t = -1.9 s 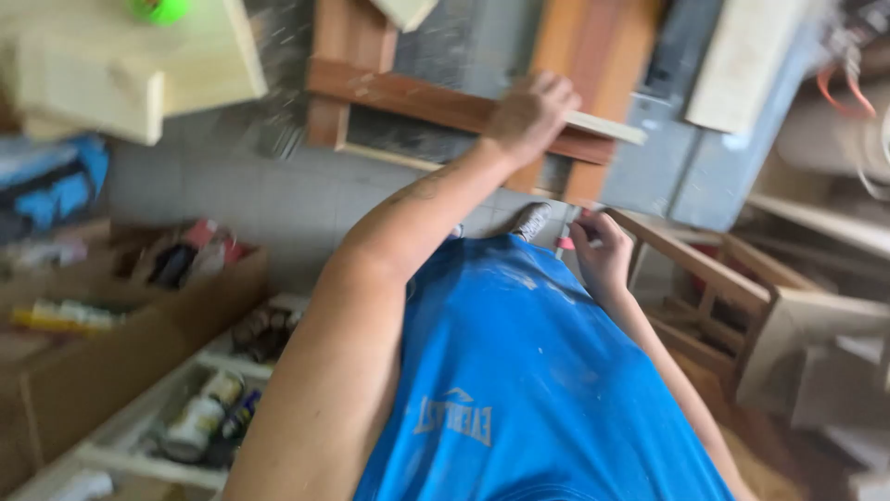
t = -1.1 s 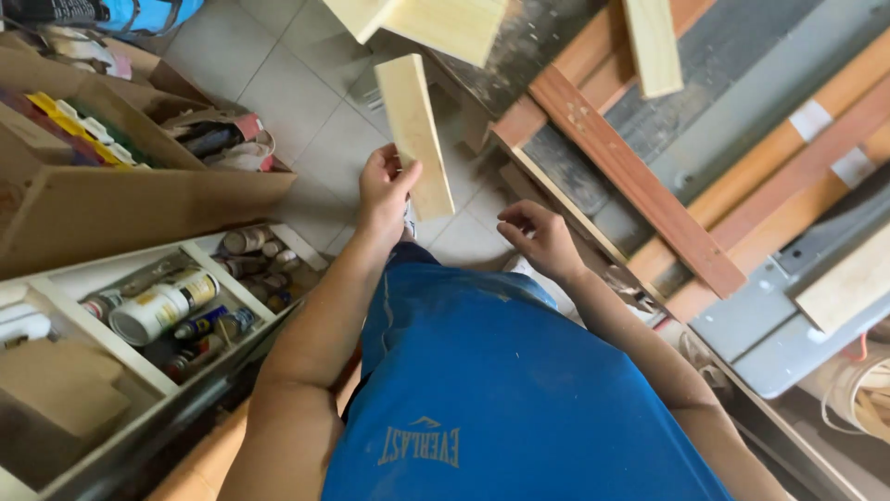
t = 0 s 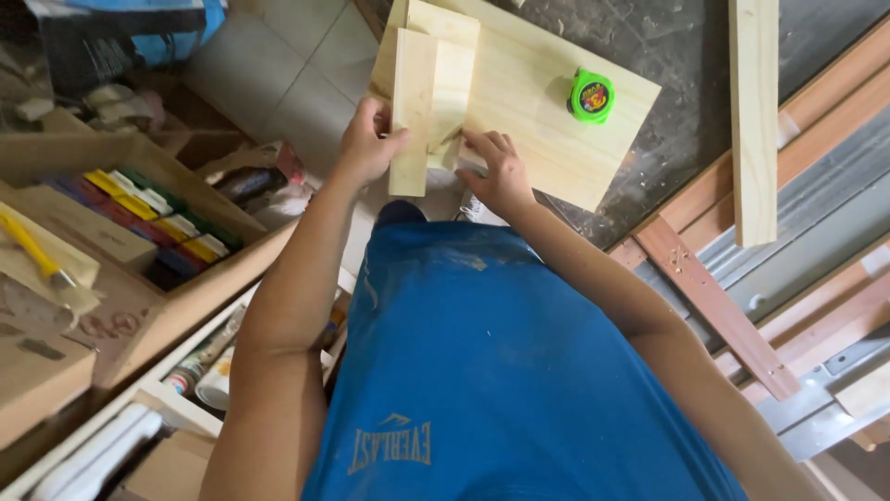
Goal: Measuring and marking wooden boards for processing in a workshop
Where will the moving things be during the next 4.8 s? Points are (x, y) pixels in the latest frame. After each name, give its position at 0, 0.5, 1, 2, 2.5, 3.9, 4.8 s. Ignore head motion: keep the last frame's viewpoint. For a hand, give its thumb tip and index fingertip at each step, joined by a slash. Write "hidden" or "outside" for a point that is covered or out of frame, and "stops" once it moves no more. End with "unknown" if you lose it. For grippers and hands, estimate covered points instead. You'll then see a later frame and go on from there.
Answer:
short narrow pine strip: (413, 111) outside outside outside outside stops
short wide pine block: (451, 81) outside outside outside outside stops
green tape measure: (591, 96) (591, 96) (591, 96) (591, 96) (591, 96) (561, 168) (383, 108)
left hand: (408, 134)/(392, 117) outside outside outside outside (513, 127)/(513, 93) (405, 121)/(404, 108)
right hand: (461, 170)/(463, 128) (422, 75)/(431, 54) (419, 71)/(425, 53) outside outside (556, 144)/(552, 145) (525, 178)/(516, 177)

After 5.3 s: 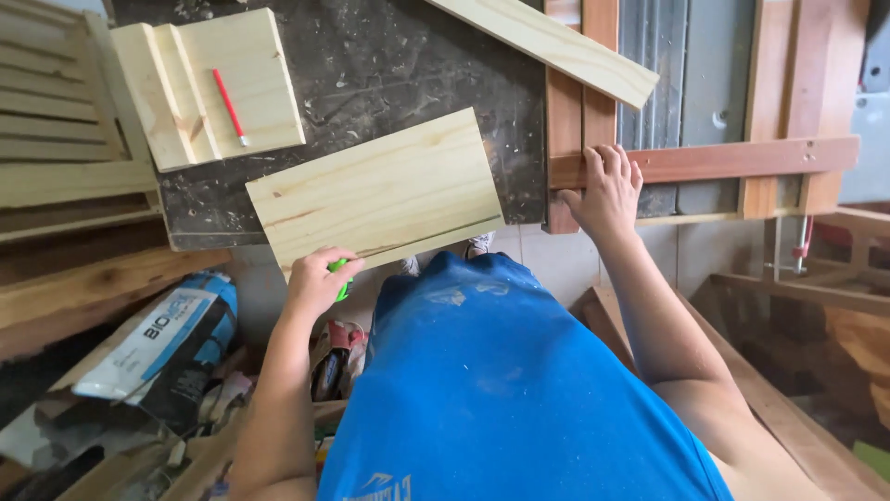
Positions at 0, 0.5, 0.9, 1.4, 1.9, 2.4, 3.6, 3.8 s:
green tape measure: (339, 277) (358, 258) (364, 223) (351, 188) (277, 225) (230, 231) hidden hidden
reddish wooden saw sled: (699, 159) (695, 198) (678, 211) stops
left hand: (363, 262)/(358, 259) (377, 236)/(375, 243) (394, 197)/(389, 203) (373, 160)/(371, 174) (297, 195)/(282, 201) (244, 202)/(250, 207) unknown
right hand: (564, 196)/(587, 150) (560, 224)/(581, 199) (480, 162)/(481, 159) (448, 197)/(454, 158) (449, 199)/(458, 158) (320, 246)/(311, 205) (253, 260)/(249, 201) (254, 261)/(252, 203)

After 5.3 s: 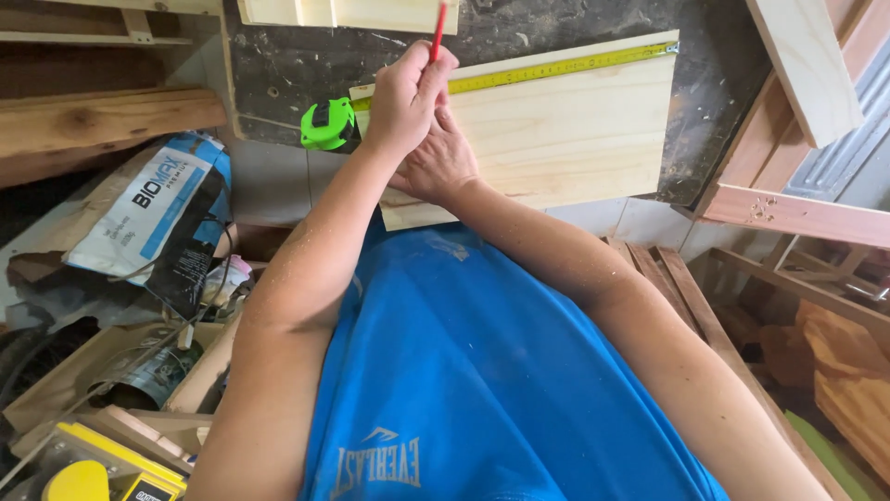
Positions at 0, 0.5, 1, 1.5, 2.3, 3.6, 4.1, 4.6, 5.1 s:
green tape measure: (328, 127) (332, 152) (336, 177) (340, 201) (352, 215) (341, 182) stops
red pencil: (438, 33) (371, 99) (371, 137) (398, 174) (395, 181) (454, 188) (474, 160) (476, 192) (462, 189)
left hand: (443, 60)/(449, 71) (361, 106)/(365, 84) (380, 145)/(377, 144) (390, 182)/(384, 186) (399, 189)/(376, 190) (471, 185)/(476, 184) (466, 170)/(473, 139) (483, 185)/(489, 181) (477, 179)/(473, 182)
right hand: (377, 172)/(374, 111) (399, 187)/(406, 101) (486, 196)/(496, 162) (456, 201)/(449, 163) (424, 199)/(420, 173) (418, 215)/(394, 193) stops

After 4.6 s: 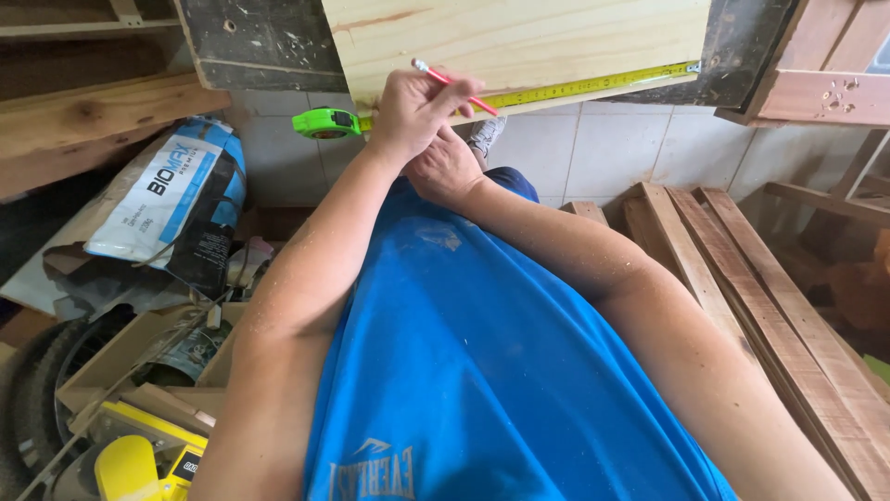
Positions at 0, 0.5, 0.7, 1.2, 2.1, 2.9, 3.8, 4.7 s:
large pine board: (517, 45) (517, 45) (517, 45) (517, 45) (517, 45) (517, 45) (517, 45) (702, 167)
green tape measure: (325, 122) (325, 122) (325, 122) (325, 122) (325, 122) (350, 129) (285, 74) (265, 17)
red pencil: (456, 89) (445, 97) (446, 98) (446, 99) (445, 98) (341, 118) (208, 89) outside
left hand: (471, 89)/(481, 89) (470, 93)/(464, 97) (468, 91)/(464, 96) (467, 91)/(463, 98) (467, 91)/(462, 97) (367, 149)/(355, 116) (296, 93)/(266, 68) (401, 11)/outside
right hand: (408, 160)/(385, 135) (414, 159)/(387, 132) (415, 159)/(387, 131) (414, 163)/(385, 134) (412, 163)/(382, 135) (406, 133)/(400, 127) (410, 134)/(423, 133) (657, 317)/(672, 302)

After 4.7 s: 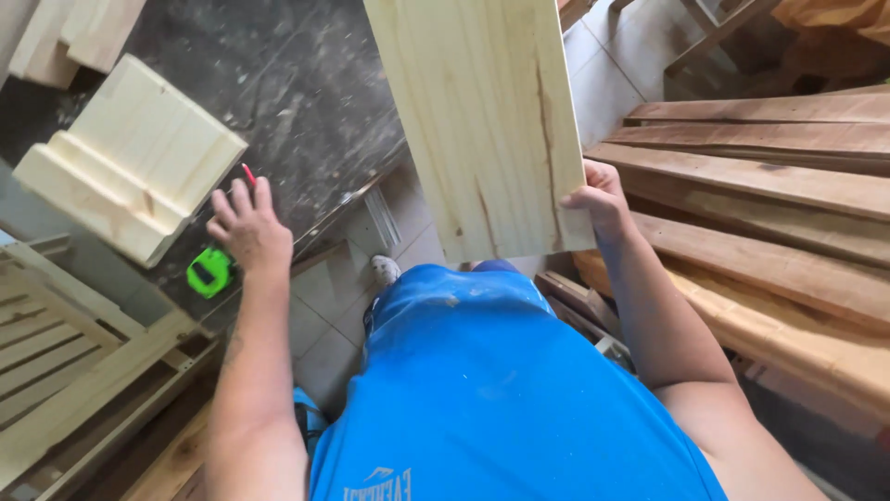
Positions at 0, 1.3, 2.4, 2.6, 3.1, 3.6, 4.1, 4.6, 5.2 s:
large pine board: (484, 111) outside outside outside outside outside outside outside outside
red pencil: (249, 174) (336, 104) hidden hidden hidden hidden hidden hidden hidden
long pine strip: hidden outside (384, 35) stops
reddish wooden saw sled: (546, 2) (546, 2) outside outside outside outside outside outside outside
left hand: (267, 202)/(262, 178) (426, 25)/outside outside outside outside outside outside outside outside/(457, 1)
right hand: (564, 206)/(562, 188) outside outside outside outside outside outside outside outside

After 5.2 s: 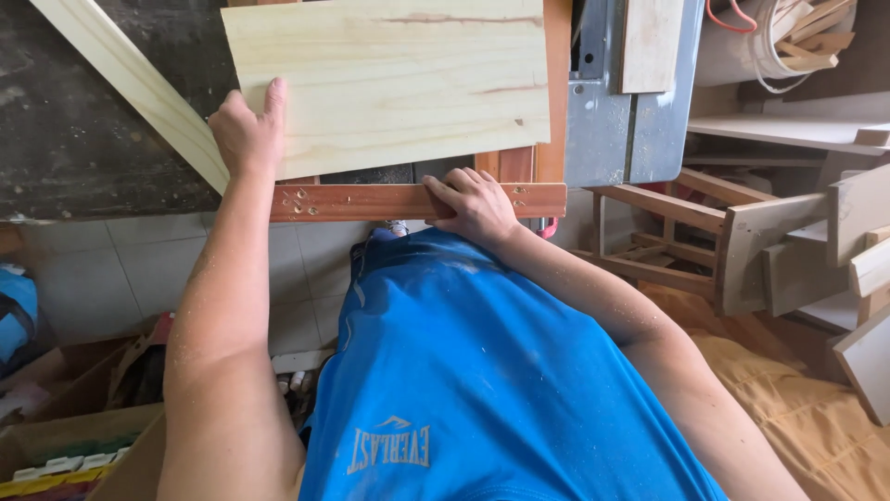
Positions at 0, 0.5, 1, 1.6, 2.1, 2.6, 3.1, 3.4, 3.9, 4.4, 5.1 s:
large pine board: (396, 81) (416, 113) (434, 125) (483, 126) (517, 128) (541, 128) (544, 124) (552, 124) (550, 121) (554, 102) (554, 96)
reddish wooden saw sled: (403, 200) (414, 217) (419, 219) (419, 219) (419, 219) (419, 219) (419, 219) (419, 219) (419, 214) (421, 199) (419, 195)
left hand: (279, 78)/(258, 121) (316, 110)/(285, 134) (338, 121)/(300, 137) (400, 163)/(358, 141) (479, 233)/(497, 159) (492, 233)/(537, 165) (490, 225)/(540, 163) (491, 226)/(539, 165) (491, 206)/(545, 155) (495, 191)/(553, 138) (498, 186)/(553, 132)
right hand: (428, 222)/(424, 177) (453, 235)/(446, 199) (536, 193)/(552, 178) (581, 183)/(605, 157) (607, 181)/(630, 156) (628, 180)/(652, 157) (632, 180)/(654, 155) (620, 187)/(646, 163) (531, 218)/(527, 181) (529, 209)/(529, 169) (529, 204)/(527, 161)

